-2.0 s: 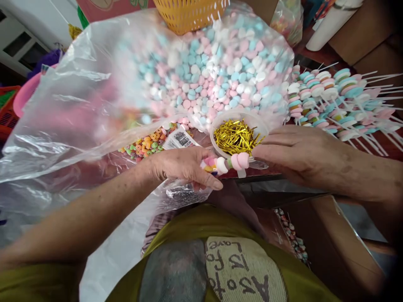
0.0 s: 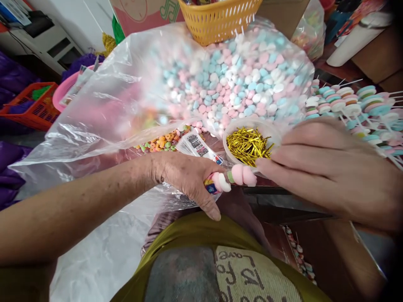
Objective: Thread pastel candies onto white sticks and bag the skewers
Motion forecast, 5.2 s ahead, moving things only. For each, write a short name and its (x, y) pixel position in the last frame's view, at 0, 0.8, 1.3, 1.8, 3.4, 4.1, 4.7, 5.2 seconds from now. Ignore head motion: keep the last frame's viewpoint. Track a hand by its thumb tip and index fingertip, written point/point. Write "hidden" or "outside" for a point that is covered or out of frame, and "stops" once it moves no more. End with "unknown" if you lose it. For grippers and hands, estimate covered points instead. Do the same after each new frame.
pastel candy skewer: (228, 178) (217, 173) (215, 147) (214, 151) (230, 163) (216, 166) (216, 171) hidden
clear printed candy sleeve: (210, 185) (203, 179) (191, 151) (194, 156) hidden (217, 166) (214, 172) (206, 207)
left hand: (221, 218)/(219, 198) (214, 217)/(218, 193) (181, 161)/(182, 146) (199, 183)/(202, 175) unknown
right hand: (269, 175)/(258, 179) (258, 163)/(245, 175) (243, 145)/(244, 152) (254, 142)/(247, 144) (248, 147)/(261, 164) (246, 149)/(238, 158) (238, 151)/(238, 161) (212, 211)/(217, 220)

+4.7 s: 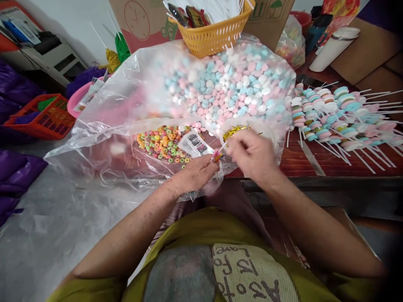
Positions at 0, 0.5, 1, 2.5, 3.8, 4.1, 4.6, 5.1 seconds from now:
pastel candy skewer: (214, 159) hidden hidden (217, 152) (209, 155) (210, 161) (209, 170) (194, 165)
clear printed candy sleeve: (213, 160) (207, 194) hidden (215, 155) (209, 158) (209, 163) (207, 176) (191, 170)
gold twist tie: hidden hidden hidden (231, 141) (212, 140) (202, 143) (213, 156) hidden
left hand: (221, 162)/(217, 175) (209, 200)/(204, 204) (195, 166)/(196, 169) (230, 133)/(226, 135) (215, 137)/(215, 144) (217, 137)/(215, 151) (213, 155)/(219, 151) (208, 135)/(203, 143)
right hand: (231, 140)/(231, 149) (213, 195)/(217, 204) (249, 145)/(251, 150) (230, 147)/(226, 143) (215, 142)/(217, 145) (216, 142)/(218, 143) (211, 158)/(217, 166) (206, 143)/(212, 152)

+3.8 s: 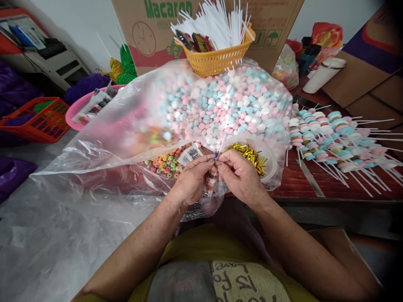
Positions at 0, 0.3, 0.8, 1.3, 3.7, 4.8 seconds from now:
pastel candy skewer: (212, 179) (211, 184) (212, 199) (195, 191) hidden hidden
clear printed candy sleeve: (211, 182) (211, 187) (210, 205) (193, 196) hidden hidden
gold twist tie: (215, 163) (204, 165) (217, 182) hidden hidden hidden
clear printed candy sleeve: (192, 154) (192, 154) (192, 154) (192, 154) (204, 171) (222, 163)
left hand: (218, 162)/(217, 168) (220, 162)/(217, 175) (217, 185)/(222, 177) (211, 161)/(205, 167) (207, 164)/(205, 165) (222, 167)/(219, 169)
right hand: (217, 165)/(219, 168) (218, 164)/(219, 164) (215, 186)/(220, 193) (209, 167)/(215, 176) (309, 228)/(300, 217) (245, 153)/(248, 168)

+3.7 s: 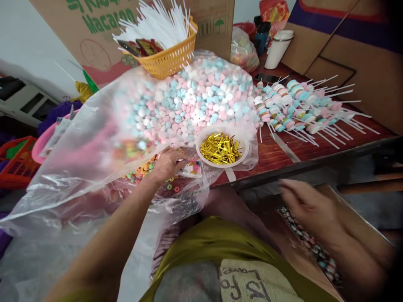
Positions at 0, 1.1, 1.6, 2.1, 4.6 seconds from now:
pastel candy skewer: hidden hidden hidden (237, 122) (216, 163)
clear printed candy sleeve: (188, 169) (199, 150) (193, 137) (182, 156) (191, 170)
left hand: (187, 161)/(186, 162) (195, 161)/(194, 163) (186, 146)/(187, 147) (178, 161)/(182, 157) (202, 180)/(202, 174)
right hand: (285, 193)/(276, 185) (209, 141)/(218, 154) (267, 122)/(268, 126) (262, 130)/(258, 130) (252, 158)/(247, 158)

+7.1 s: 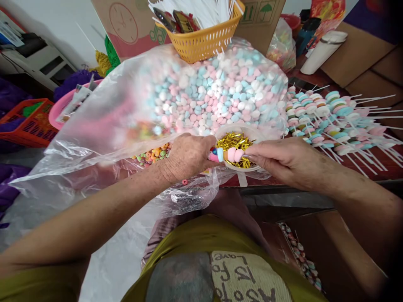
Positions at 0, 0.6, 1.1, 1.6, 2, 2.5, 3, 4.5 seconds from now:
pastel candy skewer: (220, 154) (224, 163) (221, 152) (219, 161) (221, 156) (214, 154) (210, 161) hidden
clear printed candy sleeve: (213, 156) (216, 167) (220, 153) (219, 160) (214, 156) (215, 154) (210, 161) (193, 208)
left hand: (220, 162)/(209, 149) (222, 182)/(221, 179) (226, 163)/(220, 154) (224, 181)/(229, 161) (206, 161)/(199, 153) (213, 162)/(200, 150) (215, 167)/(221, 155) (197, 217)/(192, 222)
right hand: (252, 155)/(245, 162) (259, 161)/(253, 162) (252, 151)/(250, 157) (254, 156)/(250, 163) (283, 156)/(282, 167) (267, 158)/(277, 170) (246, 153)/(256, 165) (201, 210)/(204, 215)

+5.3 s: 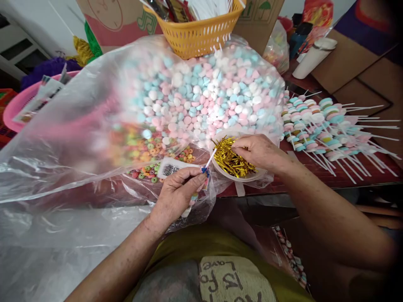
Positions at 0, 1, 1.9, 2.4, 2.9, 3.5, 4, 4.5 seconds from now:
pastel candy skewer: (196, 189) hidden (194, 213) (180, 218) (164, 177) (171, 201) hidden hidden
clear printed candy sleeve: (198, 185) (212, 165) (191, 221) (177, 225) (164, 177) (168, 211) hidden hidden
gold twist tie: hidden (194, 164) (205, 183) hidden hidden hidden hidden hidden
clear printed candy sleeve: (174, 169) (174, 169) (174, 169) (174, 169) (174, 169) (174, 169) (174, 169) (196, 177)
left hand: (204, 176)/(201, 184) (210, 171)/(212, 177) (208, 191)/(211, 186) (204, 173)/(202, 184) (12, 190)/(116, 189) (170, 215)/(178, 210) (262, 228)/(256, 220) (194, 164)/(195, 166)
right hand: (238, 150)/(241, 159) (212, 173)/(199, 149) (203, 190)/(218, 198) (205, 183)/(209, 195) (157, 194)/(159, 207) (170, 212)/(177, 212) unknown

